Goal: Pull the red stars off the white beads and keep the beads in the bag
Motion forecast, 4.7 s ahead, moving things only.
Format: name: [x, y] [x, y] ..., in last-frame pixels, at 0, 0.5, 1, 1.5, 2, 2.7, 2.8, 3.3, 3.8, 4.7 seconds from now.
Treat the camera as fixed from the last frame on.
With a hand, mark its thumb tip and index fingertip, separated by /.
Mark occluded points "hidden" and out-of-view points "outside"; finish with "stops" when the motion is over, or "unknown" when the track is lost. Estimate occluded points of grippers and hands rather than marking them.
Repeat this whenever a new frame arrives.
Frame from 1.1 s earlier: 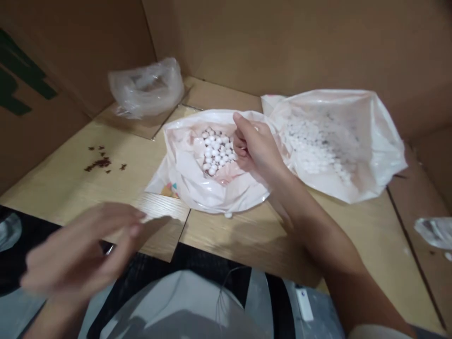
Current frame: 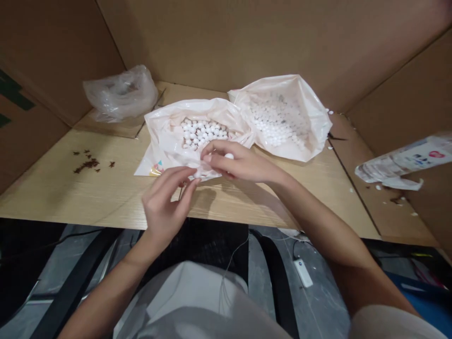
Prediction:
handful of white beads: [229, 157] [201, 147] [212, 126] [198, 136] [197, 138] [193, 140] [193, 142] [196, 140] [194, 146] [220, 115]
single white bead: [194, 176] [175, 147] [189, 124] [173, 140] [171, 142] [167, 147] [167, 149] [168, 147] [168, 151] hidden
small red star: hidden hidden hidden [155, 147] [168, 152] [165, 155] [164, 156] hidden hidden hidden
left hand: [196, 184]/[199, 175] [130, 171]/[115, 151] [94, 175]/[98, 174] [156, 155]/[155, 153] [168, 157]/[170, 152] [165, 158]/[162, 155] [165, 159]/[161, 156] [164, 159]/[161, 151] [169, 161]/[164, 154] [102, 170]/[103, 171]
right hand: [203, 158]/[204, 164] [171, 149]/[176, 156] [187, 124]/[184, 126] [172, 137]/[170, 140] [170, 144]/[175, 145] [165, 146]/[173, 149] [165, 147]/[172, 151] [167, 146]/[173, 150] [164, 153]/[173, 155] [199, 109]/[214, 124]

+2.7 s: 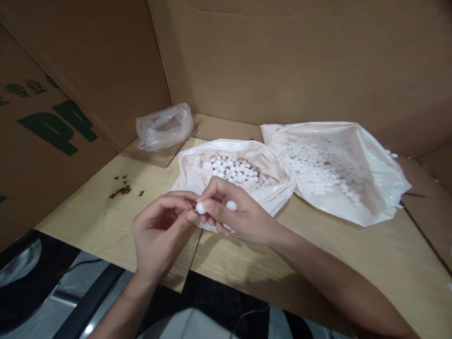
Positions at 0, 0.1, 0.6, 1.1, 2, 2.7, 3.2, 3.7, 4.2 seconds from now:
handful of white beads: [231, 205] [231, 207] [234, 206] [231, 212] [260, 165] hidden hidden hidden hidden
single white bead: hidden hidden hidden hidden hidden [217, 178] [203, 207] [200, 215] [199, 222]
small red star: hidden hidden hidden hidden hidden [165, 209] [200, 217] [199, 222] hidden
left hand: [196, 213]/[193, 211] [195, 215]/[192, 213] [194, 217]/[194, 213] [199, 218]/[196, 215] [135, 198]/[136, 196] [165, 210]/[162, 210] [196, 218]/[198, 219] [196, 224]/[197, 221] [195, 227]/[195, 226]
right hand: [200, 213]/[206, 210] [200, 213]/[205, 211] [202, 213]/[206, 212] [197, 218]/[205, 218] [238, 155]/[252, 173] [218, 176]/[209, 176] [202, 208]/[207, 210] [199, 216]/[207, 218] [195, 236]/[205, 226]

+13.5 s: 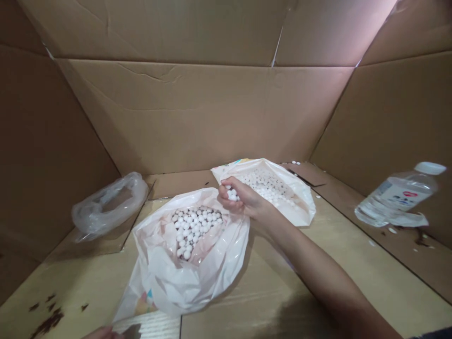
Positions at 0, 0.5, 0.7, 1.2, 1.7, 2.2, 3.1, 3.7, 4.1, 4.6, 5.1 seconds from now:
handful of white beads: [232, 194] [209, 234] [207, 236] [208, 238] [204, 246] [204, 246] [203, 247] [203, 256] [201, 256] [200, 259] [198, 268]
small red star: hidden hidden hidden hidden hidden [51, 322] [85, 307] [179, 248] [180, 261] [179, 260] [183, 263]
right hand: [219, 184]/[226, 196] [192, 220]/[197, 239] [191, 222]/[194, 242] [191, 220]/[195, 239] [186, 230]/[195, 248] [186, 230]/[194, 249] [185, 223]/[198, 250] [185, 223]/[200, 257] [183, 226]/[199, 259] [181, 231]/[197, 262] [176, 242]/[198, 273]

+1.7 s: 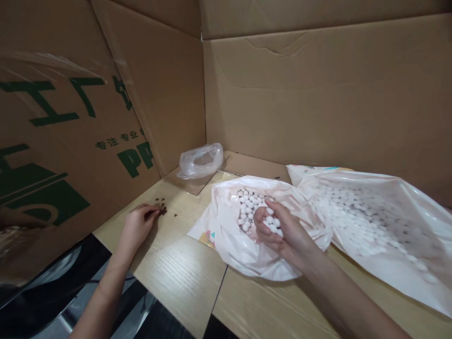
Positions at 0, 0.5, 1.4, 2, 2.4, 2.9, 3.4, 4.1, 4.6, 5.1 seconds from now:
handful of white beads: [273, 223] [270, 223] [271, 224] [271, 229] [267, 229] [265, 230] [262, 236] [263, 238] [261, 236] [269, 224]
small red star: hidden [166, 206] [181, 209] [254, 210] [250, 221] [249, 219] [252, 223] [252, 224] hidden hidden
left hand: [161, 211]/[161, 213] [169, 207]/[166, 209] [186, 210]/[181, 212] [254, 212]/[251, 208] [254, 223]/[249, 223] [251, 221]/[247, 216] [252, 227]/[252, 223] [253, 229]/[256, 221] [249, 224]/[252, 212] [240, 212]/[243, 206]
right hand: [261, 200]/[260, 219] [258, 201]/[258, 220] [261, 194]/[263, 223] [264, 194]/[264, 228] [259, 196]/[262, 230] [255, 199]/[260, 230] [250, 204]/[258, 239] [250, 208]/[256, 244] [249, 203]/[257, 237] [261, 192]/[264, 222]

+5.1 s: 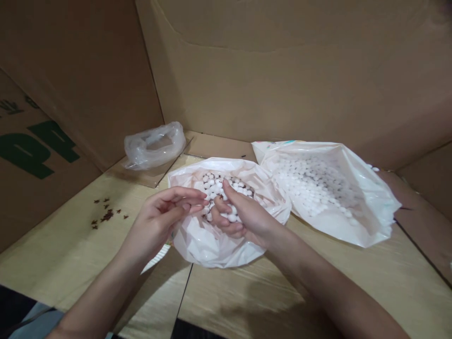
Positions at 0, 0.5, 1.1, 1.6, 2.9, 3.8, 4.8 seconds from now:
handful of white beads: [230, 214] [232, 213] [235, 205] [232, 215] [230, 224] [233, 221] [235, 211]
left hand: [196, 206]/[200, 198] [218, 228]/[220, 212] [227, 208]/[228, 198] [226, 213]/[227, 192] [229, 217]/[221, 201] [210, 214]/[212, 198] [132, 215]/[134, 214]
right hand: [219, 178]/[225, 211] [224, 173]/[227, 209] [228, 172]/[224, 199] [216, 181]/[214, 207] [221, 189]/[198, 203] [225, 180]/[195, 197] [227, 173]/[214, 197]

